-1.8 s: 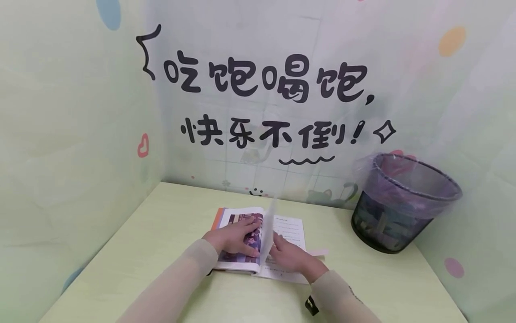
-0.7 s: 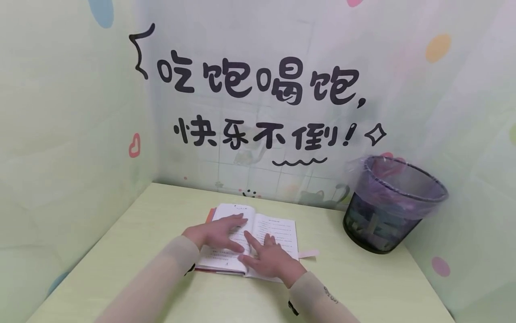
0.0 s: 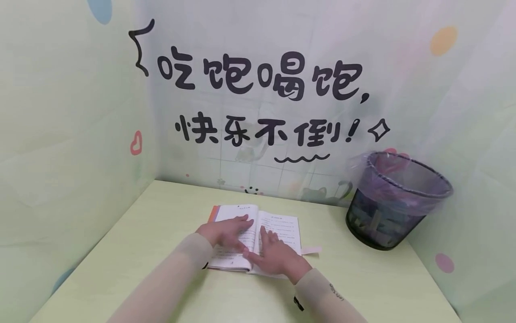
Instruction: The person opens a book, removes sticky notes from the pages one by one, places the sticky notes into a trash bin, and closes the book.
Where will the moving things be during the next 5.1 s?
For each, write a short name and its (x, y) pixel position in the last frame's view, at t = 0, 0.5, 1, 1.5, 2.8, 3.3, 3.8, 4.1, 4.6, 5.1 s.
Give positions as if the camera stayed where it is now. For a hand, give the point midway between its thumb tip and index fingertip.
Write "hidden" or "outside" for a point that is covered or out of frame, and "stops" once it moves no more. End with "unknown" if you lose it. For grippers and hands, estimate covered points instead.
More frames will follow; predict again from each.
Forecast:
right hand: (246, 239) (248, 242) (252, 242) (287, 241) (277, 222) unknown

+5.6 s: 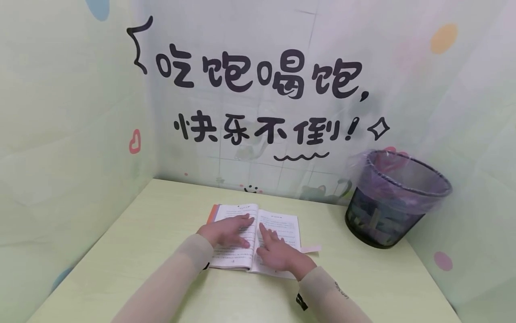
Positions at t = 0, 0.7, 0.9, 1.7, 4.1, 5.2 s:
right hand: (251, 234) (254, 235) (257, 237) (289, 231) (255, 234) (241, 235)

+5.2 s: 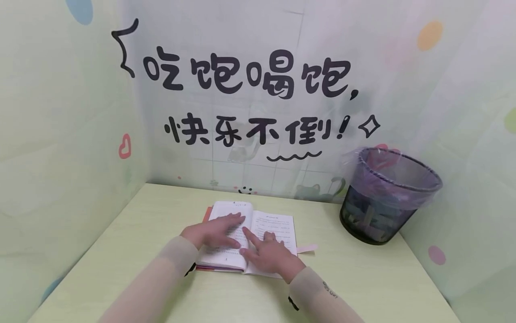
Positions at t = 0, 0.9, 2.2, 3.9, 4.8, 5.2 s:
left hand: (237, 230) (242, 236) (244, 236) (238, 234) (212, 215) (239, 232)
right hand: (235, 238) (250, 245) (282, 229) (245, 240) (232, 241) (233, 241)

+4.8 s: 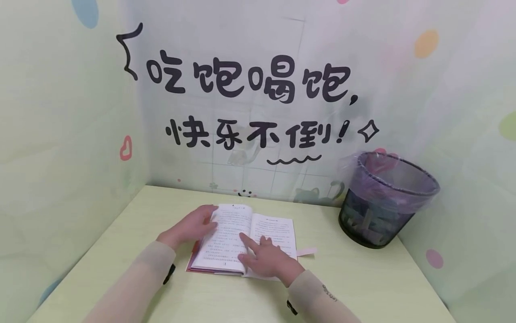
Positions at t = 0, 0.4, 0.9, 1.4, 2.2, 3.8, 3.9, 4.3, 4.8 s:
left hand: (212, 217) (239, 234) (245, 236) (247, 238) (248, 238) (240, 235) (237, 234) (209, 233) (207, 213)
right hand: (232, 244) (234, 243) (246, 246) (270, 239) (282, 229) unknown

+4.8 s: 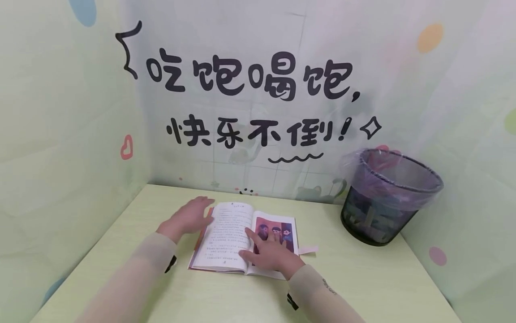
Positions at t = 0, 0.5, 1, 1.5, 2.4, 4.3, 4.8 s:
left hand: (208, 212) (249, 233) (254, 242) (254, 244) unknown
right hand: (236, 238) (239, 240) (257, 238) (289, 236) (281, 227) unknown

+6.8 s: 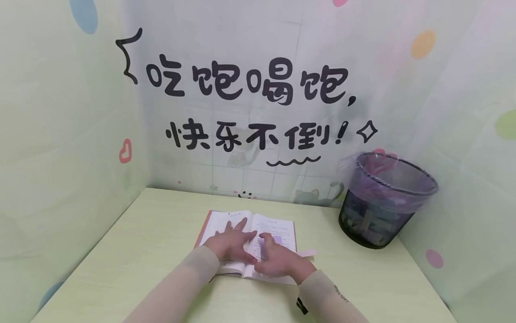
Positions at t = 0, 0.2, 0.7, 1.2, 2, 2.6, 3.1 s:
purple sticky note: (273, 242) (273, 242) (273, 242) (273, 242) (271, 245) (275, 244) (308, 210)
right hand: (252, 249) (253, 247) (274, 236) (266, 243) (269, 240) (278, 240) (310, 208)

